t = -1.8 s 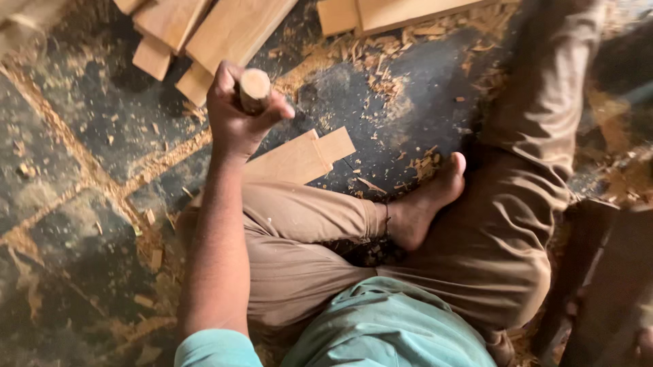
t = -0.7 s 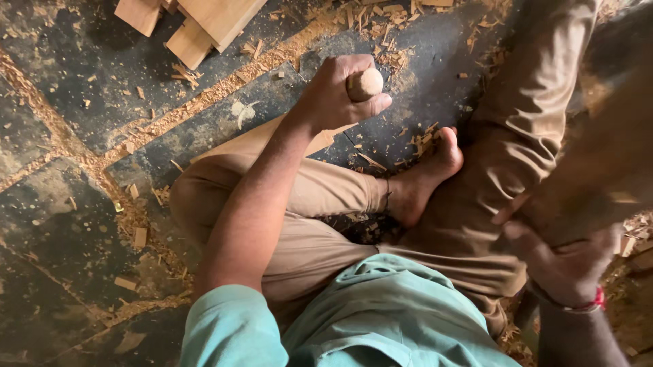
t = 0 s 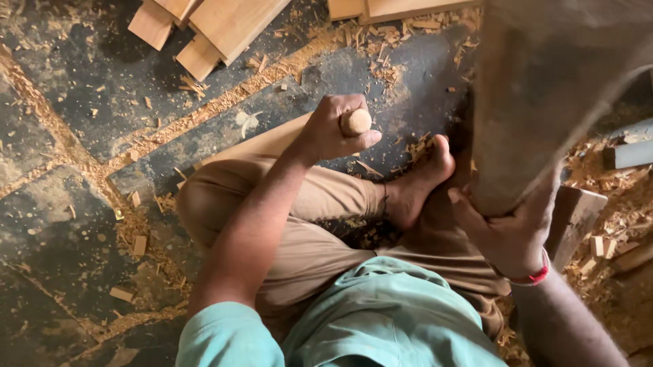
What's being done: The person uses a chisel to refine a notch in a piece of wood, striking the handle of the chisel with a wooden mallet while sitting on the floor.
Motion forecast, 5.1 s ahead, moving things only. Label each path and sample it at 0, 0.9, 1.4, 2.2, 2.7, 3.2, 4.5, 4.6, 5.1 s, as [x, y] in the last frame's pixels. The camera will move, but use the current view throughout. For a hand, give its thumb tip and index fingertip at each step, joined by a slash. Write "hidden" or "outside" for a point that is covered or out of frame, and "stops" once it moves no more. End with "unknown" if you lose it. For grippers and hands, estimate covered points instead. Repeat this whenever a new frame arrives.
wide chisel with wooden handle: [354, 123] [358, 146] [418, 172] [371, 167] [366, 167] [350, 140] [350, 124] [349, 128] [347, 121]
tapered dark wooden mallet: [541, 92] [449, 99] [457, 106] stops
light wooden plank with tenon ends: [267, 144] [267, 144] [269, 156] [272, 140] [272, 137] [271, 137] [281, 132] stops
left hand: [376, 133]/[357, 127] [395, 174]/[390, 167] [328, 174]/[306, 106] [317, 145]/[298, 97] [319, 146]/[298, 98] [318, 148]/[297, 96] [320, 142]/[301, 95] [322, 140]/[301, 91] [317, 140]/[296, 87]
right hand: [453, 192]/[522, 141] [465, 152]/[476, 105] [419, 172]/[404, 160] [388, 197]/[380, 167] [373, 199]/[374, 168] [364, 169]/[362, 138] [361, 159]/[358, 129] stops

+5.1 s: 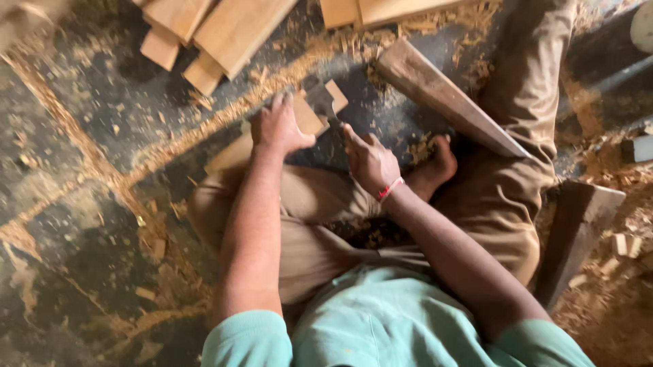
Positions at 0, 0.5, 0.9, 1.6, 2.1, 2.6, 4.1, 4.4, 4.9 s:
wide chisel with wooden handle: [334, 122] [346, 142] [340, 134] [336, 130] [345, 144] [339, 132] [347, 137] [351, 145] [376, 158]
right hand: [353, 158]/[348, 131] [357, 165]/[351, 139] [351, 159]/[343, 132] [353, 162]/[347, 135] [354, 166]/[349, 137] [354, 163]/[348, 132] [354, 160]/[347, 130] [359, 166]/[352, 137] [389, 180]/[381, 153]

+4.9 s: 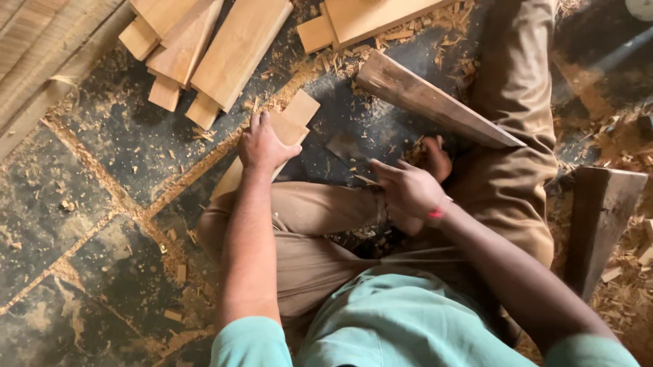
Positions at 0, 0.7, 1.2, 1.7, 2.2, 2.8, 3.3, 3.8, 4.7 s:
wide chisel with wooden handle: [367, 163] [406, 151] [362, 148] [345, 154] [345, 151] [345, 154] [341, 154] [345, 144] [348, 145]
light wooden plank with tenon ends: [260, 153] [243, 153] [267, 168] stops
left hand: [298, 151]/[267, 113] [272, 127]/[248, 121] [281, 145]/[261, 141] [287, 136]/[271, 135] [287, 139]/[272, 135] stops
right hand: [384, 183]/[372, 158] [416, 175]/[411, 149] [378, 177]/[372, 146] [367, 179]/[351, 151] [368, 174]/[352, 149] [366, 179]/[351, 155] [359, 178]/[346, 154] [365, 169]/[351, 144] [364, 172]/[352, 145]

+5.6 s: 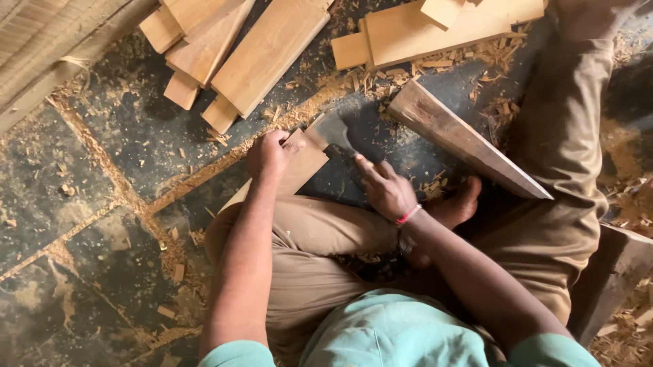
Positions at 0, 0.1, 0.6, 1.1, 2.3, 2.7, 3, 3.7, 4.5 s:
wide chisel with wooden handle: [352, 152] [364, 157] [351, 166] [346, 160] [334, 144] [339, 132] [369, 158] [350, 156] [341, 141]
left hand: [305, 145]/[287, 142] [303, 144]/[284, 146] [301, 145]/[284, 137] [302, 143]/[287, 143] [297, 137]/[281, 137] [297, 133]/[279, 131] [295, 131]/[279, 125] [298, 134]/[285, 132] [305, 131]/[287, 126]
right hand: [367, 184]/[358, 156] [376, 189]/[367, 159] [366, 195]/[356, 168] [363, 185]/[353, 160] [354, 172]/[343, 145] [353, 164]/[345, 135] [383, 182]/[378, 154] [363, 181]/[357, 152] [357, 170]/[353, 142]

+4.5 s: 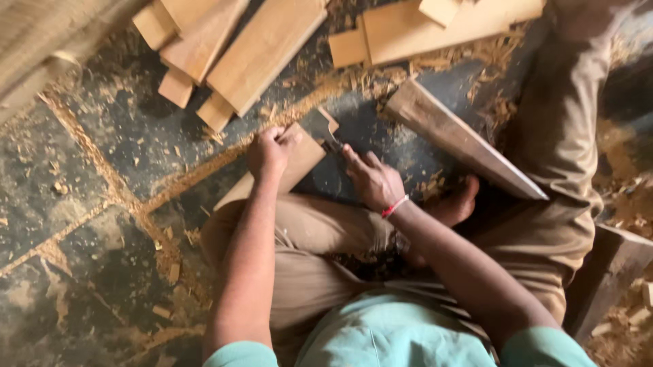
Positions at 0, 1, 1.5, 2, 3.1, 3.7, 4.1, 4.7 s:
wide chisel with wooden handle: [337, 146] [428, 192] [434, 189] [428, 184] [423, 184] [330, 168] [313, 150] [331, 158]
tapered dark wooden mallet: [457, 138] [457, 138] [457, 138] [457, 138] [457, 138] [457, 138] [448, 139] [518, 116]
light wooden plank with tenon ends: [273, 166] [275, 162] [237, 117] [233, 174] [281, 186] [267, 215] stops
left hand: [302, 137]/[284, 133] [311, 160]/[281, 116] [237, 126]/[188, 83] [162, 200]/[150, 202] [327, 175]/[292, 157] [366, 195]/[351, 179] [345, 161]/[327, 150] [356, 164]/[336, 161]
right hand: [352, 175]/[349, 147] [430, 216]/[438, 190] [435, 213]/[443, 189] [430, 208]/[435, 183] [429, 209]/[434, 184] [444, 207]/[441, 188] [458, 186]/[480, 137] [452, 197]/[499, 157]

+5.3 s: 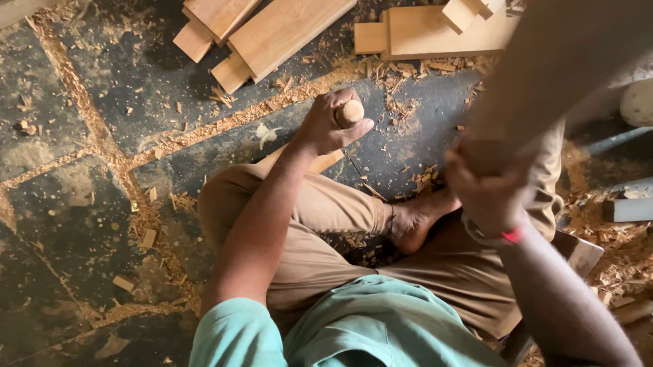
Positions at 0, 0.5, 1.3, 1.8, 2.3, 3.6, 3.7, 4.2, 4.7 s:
wide chisel with wooden handle: [348, 114] [356, 108] [367, 123] [368, 135] [413, 112] [404, 117] [404, 118] [409, 90] [390, 124]
tapered dark wooden mallet: [551, 76] [437, 120] [420, 115] [422, 128] [549, 140] [579, 177] [478, 135] [583, 154] [456, 129]
left hand: [370, 126]/[352, 118] [380, 117]/[362, 113] [384, 133]/[374, 125] [384, 142]/[379, 122] [430, 133]/[416, 101] [410, 134]/[408, 106] [411, 136]/[410, 112] [414, 109]/[408, 74] [406, 135]/[400, 123]
right hand: [448, 159]/[478, 117] [446, 200]/[491, 140] [450, 188]/[475, 127] [444, 203]/[470, 142] [498, 214]/[550, 173] [524, 192]/[533, 175] [472, 201]/[508, 167] [525, 192]/[559, 164] [465, 185]/[481, 137]

